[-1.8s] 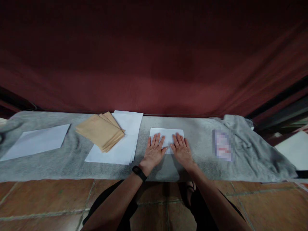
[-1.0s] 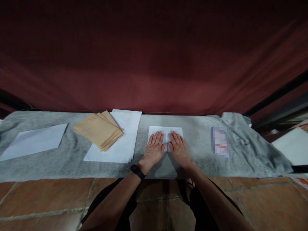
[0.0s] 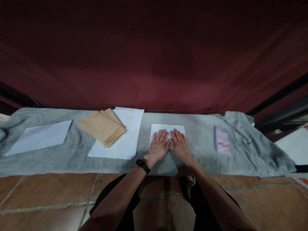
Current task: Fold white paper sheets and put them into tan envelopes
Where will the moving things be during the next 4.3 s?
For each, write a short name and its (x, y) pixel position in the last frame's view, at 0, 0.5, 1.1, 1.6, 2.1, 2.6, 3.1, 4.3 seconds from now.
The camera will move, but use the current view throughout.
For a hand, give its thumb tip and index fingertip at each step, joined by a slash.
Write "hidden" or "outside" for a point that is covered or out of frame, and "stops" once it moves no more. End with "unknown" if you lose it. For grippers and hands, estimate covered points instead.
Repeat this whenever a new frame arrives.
folded white paper sheet: (168, 137) (168, 137) (168, 137) (168, 137) (168, 136) (168, 136) (168, 137) (184, 120)
left hand: (168, 143)/(168, 134) (166, 140)/(163, 131) (168, 140)/(169, 131) (169, 137)/(169, 129) (161, 136)/(158, 128) (170, 145)/(173, 135) (166, 145)/(165, 135) (160, 127)/(161, 126)
right hand: (171, 141)/(171, 133) (176, 139)/(178, 131) (171, 138)/(171, 131) (171, 137)/(171, 130) (175, 138)/(180, 130) (171, 140)/(171, 132) (175, 143)/(177, 133) (188, 129)/(179, 123)

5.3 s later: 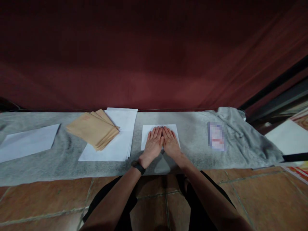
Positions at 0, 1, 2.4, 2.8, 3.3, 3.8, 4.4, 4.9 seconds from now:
left hand: (160, 137)/(160, 128) (151, 137)/(146, 128) (151, 137)/(147, 129) (159, 139)/(160, 130) (154, 135)/(150, 127) (148, 137)/(143, 128) (160, 145)/(160, 135) (150, 138)/(145, 129)
right hand: (163, 139)/(161, 130) (175, 135)/(179, 127) (173, 136)/(175, 128) (160, 137)/(160, 130) (164, 134)/(168, 126) (175, 135)/(179, 127) (162, 143)/(164, 133) (171, 140)/(175, 130)

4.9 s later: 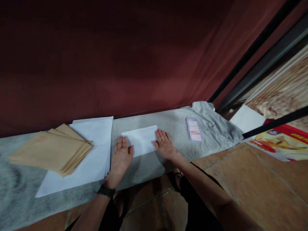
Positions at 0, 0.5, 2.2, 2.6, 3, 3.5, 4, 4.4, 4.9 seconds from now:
left hand: (131, 146)/(124, 138) (129, 144)/(123, 136) (131, 137)/(129, 133) (129, 146)/(123, 133) (142, 145)/(143, 135) (137, 143)/(132, 134) (133, 145)/(127, 136) (144, 151)/(144, 140) (134, 147)/(128, 138)
right hand: (153, 143)/(156, 132) (146, 146)/(148, 135) (145, 148)/(138, 139) (140, 152)/(138, 142) (143, 143)/(141, 136) (149, 139)/(152, 130) (155, 138)/(157, 130) (143, 146)/(143, 137) (151, 143)/(153, 132)

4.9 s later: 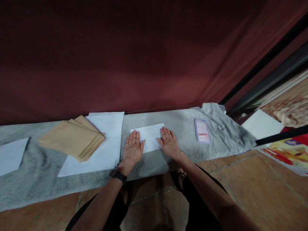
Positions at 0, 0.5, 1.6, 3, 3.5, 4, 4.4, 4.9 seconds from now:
left hand: (142, 142)/(137, 133) (150, 141)/(148, 132) (147, 141)/(142, 131) (145, 150)/(141, 139) (140, 149)/(135, 139) (154, 154)/(154, 141) (158, 155)/(153, 142) (157, 157)/(149, 142)
right hand: (158, 139)/(161, 130) (155, 137)/(155, 129) (163, 136)/(165, 127) (163, 143)/(165, 133) (167, 141)/(168, 132) (152, 149)/(152, 138) (156, 148)/(157, 137) (162, 145)/(163, 134)

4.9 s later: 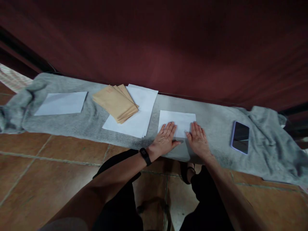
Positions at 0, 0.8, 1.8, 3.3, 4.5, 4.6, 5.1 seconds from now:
left hand: (180, 143)/(176, 127) (175, 134)/(170, 121) (171, 124)/(167, 114) (179, 134)/(178, 122) (168, 125)/(164, 116) (169, 125)/(166, 115) (179, 131)/(181, 121)
right hand: (187, 134)/(192, 124) (194, 130)/(198, 120) (184, 127)/(188, 118) (181, 129)/(184, 120) (193, 128)/(197, 121) (193, 127)/(197, 120) (180, 125)/(180, 118)

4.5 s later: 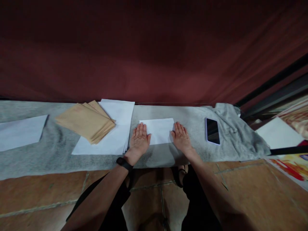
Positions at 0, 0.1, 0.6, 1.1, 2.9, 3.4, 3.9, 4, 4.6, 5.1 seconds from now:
folded white paper sheet: (157, 131) (157, 131) (158, 131) (158, 131) (161, 126) (164, 125) (157, 131) stops
left hand: (149, 135)/(144, 126) (150, 134)/(146, 125) (160, 138)/(161, 128) (159, 137)/(158, 126) (146, 121)/(147, 118) (155, 131)/(154, 124) unknown
right hand: (173, 132)/(176, 124) (173, 131)/(176, 124) (160, 132)/(160, 125) (163, 130)/(165, 122) (160, 135)/(158, 126) (175, 125)/(170, 123) (174, 134)/(175, 127) (175, 136)/(174, 128) (157, 137)/(156, 128) (162, 136)/(163, 126)

